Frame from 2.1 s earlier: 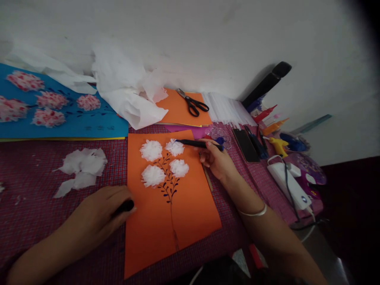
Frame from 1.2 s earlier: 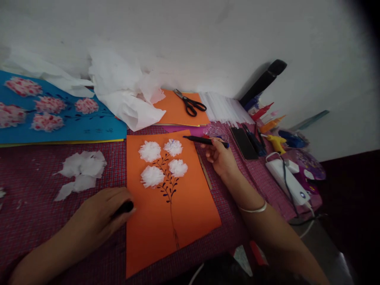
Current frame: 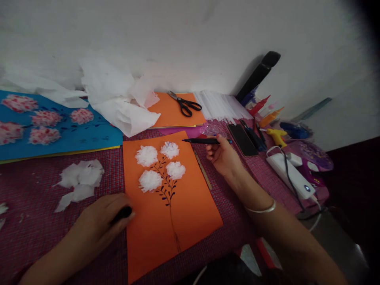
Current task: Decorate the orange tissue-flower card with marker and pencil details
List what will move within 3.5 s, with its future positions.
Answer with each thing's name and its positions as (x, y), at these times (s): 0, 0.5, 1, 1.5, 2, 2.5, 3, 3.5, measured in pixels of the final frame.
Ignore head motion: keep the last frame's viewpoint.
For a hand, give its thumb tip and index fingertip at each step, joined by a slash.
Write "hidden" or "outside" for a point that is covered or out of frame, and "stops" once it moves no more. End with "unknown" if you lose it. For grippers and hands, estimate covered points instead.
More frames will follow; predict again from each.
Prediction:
black marker pen with blue end: (207, 141) (204, 146) (201, 148) (202, 151) (203, 144) (200, 152) (196, 155) (204, 152)
right hand: (215, 133)/(209, 139) (211, 139)/(209, 143) (209, 140)/(203, 145) (210, 142)/(204, 148) (210, 140)/(206, 142) (206, 149)/(202, 149) (200, 157)/(199, 152) (209, 153)/(207, 149)

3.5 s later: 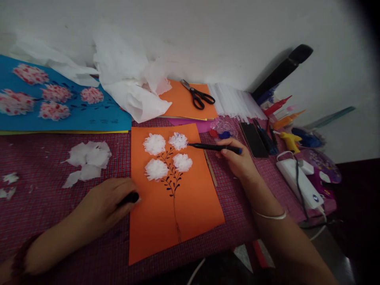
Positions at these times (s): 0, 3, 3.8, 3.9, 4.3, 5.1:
black marker pen with blue end: (214, 147) (206, 149) (214, 142) (209, 139) (184, 139) (194, 144)
black marker cap: (131, 199) (131, 200) (135, 198) (135, 198) (136, 199) (122, 182)
right hand: (219, 149)/(218, 144) (212, 156)/(204, 147) (221, 146)/(222, 140) (217, 143)/(218, 137) (191, 141)/(184, 138) (205, 152)/(200, 145)

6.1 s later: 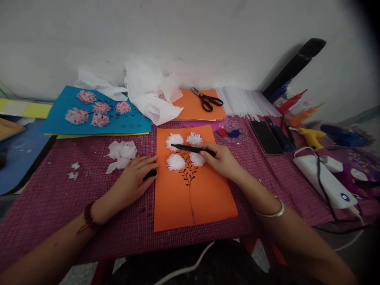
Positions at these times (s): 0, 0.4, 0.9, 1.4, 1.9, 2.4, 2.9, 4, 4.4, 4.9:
black marker pen with blue end: (194, 150) (208, 137) (252, 116) (256, 143) (252, 141) (259, 142) (262, 139) (254, 138) (256, 134) (225, 136)
right hand: (201, 152)/(194, 149) (216, 139)/(211, 138) (265, 124)/(258, 121) (257, 146)/(254, 143) (256, 144)/(251, 142) (266, 144)/(256, 147) (266, 144)/(261, 143) (256, 141)/(255, 140) (260, 138)/(259, 141) (230, 137)/(228, 143)

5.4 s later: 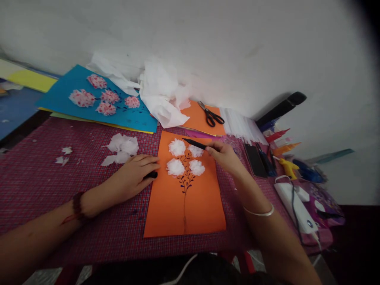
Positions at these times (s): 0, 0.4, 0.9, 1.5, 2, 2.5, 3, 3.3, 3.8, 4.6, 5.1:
black marker pen with blue end: (199, 146) (195, 144) (189, 148) (196, 142) (200, 149) (195, 158) (203, 150) (197, 157) (199, 152) (191, 168) (193, 165)
right hand: (206, 149)/(205, 151) (200, 146)/(199, 149) (196, 151)/(192, 149) (201, 146)/(198, 144) (205, 154)/(202, 151) (200, 162)/(197, 158) (206, 154)/(203, 150) (203, 159)/(199, 155) (204, 157)/(201, 153) (199, 173)/(193, 163) (199, 171)/(192, 161)

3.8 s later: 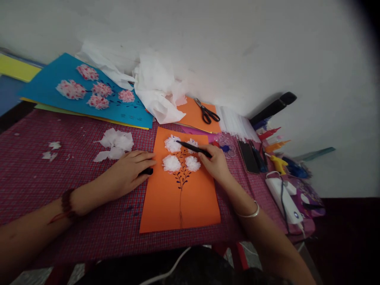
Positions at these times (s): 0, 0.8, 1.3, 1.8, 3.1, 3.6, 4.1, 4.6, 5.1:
black marker pen with blue end: (195, 149) (187, 164) (190, 161) (191, 162) (241, 162) (237, 156) (241, 167) (203, 160) (189, 156)
right hand: (201, 154)/(197, 150) (195, 169)/(189, 159) (195, 167)/(188, 157) (196, 167)/(190, 157) (244, 169)/(241, 163) (241, 161)/(237, 156) (246, 167)/(240, 166) (210, 168)/(209, 166) (198, 162)/(193, 157)

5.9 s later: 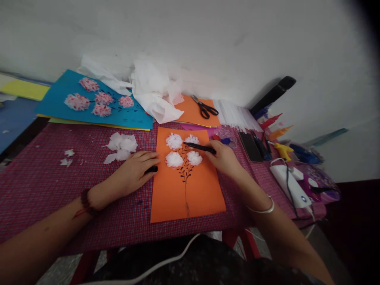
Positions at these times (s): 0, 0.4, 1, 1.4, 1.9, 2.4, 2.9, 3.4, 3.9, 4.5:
black marker pen with blue end: (200, 147) (193, 148) (195, 148) (196, 148) (196, 156) (196, 156) (199, 159) (194, 162) (196, 159) (190, 153)
right hand: (206, 151)/(203, 150) (201, 153)/(196, 149) (202, 153)/(198, 149) (202, 154)/(198, 149) (201, 160)/(197, 156) (200, 162)/(196, 157) (204, 164)/(200, 160) (199, 167)/(195, 162) (203, 164)/(197, 158) (195, 155)/(189, 152)

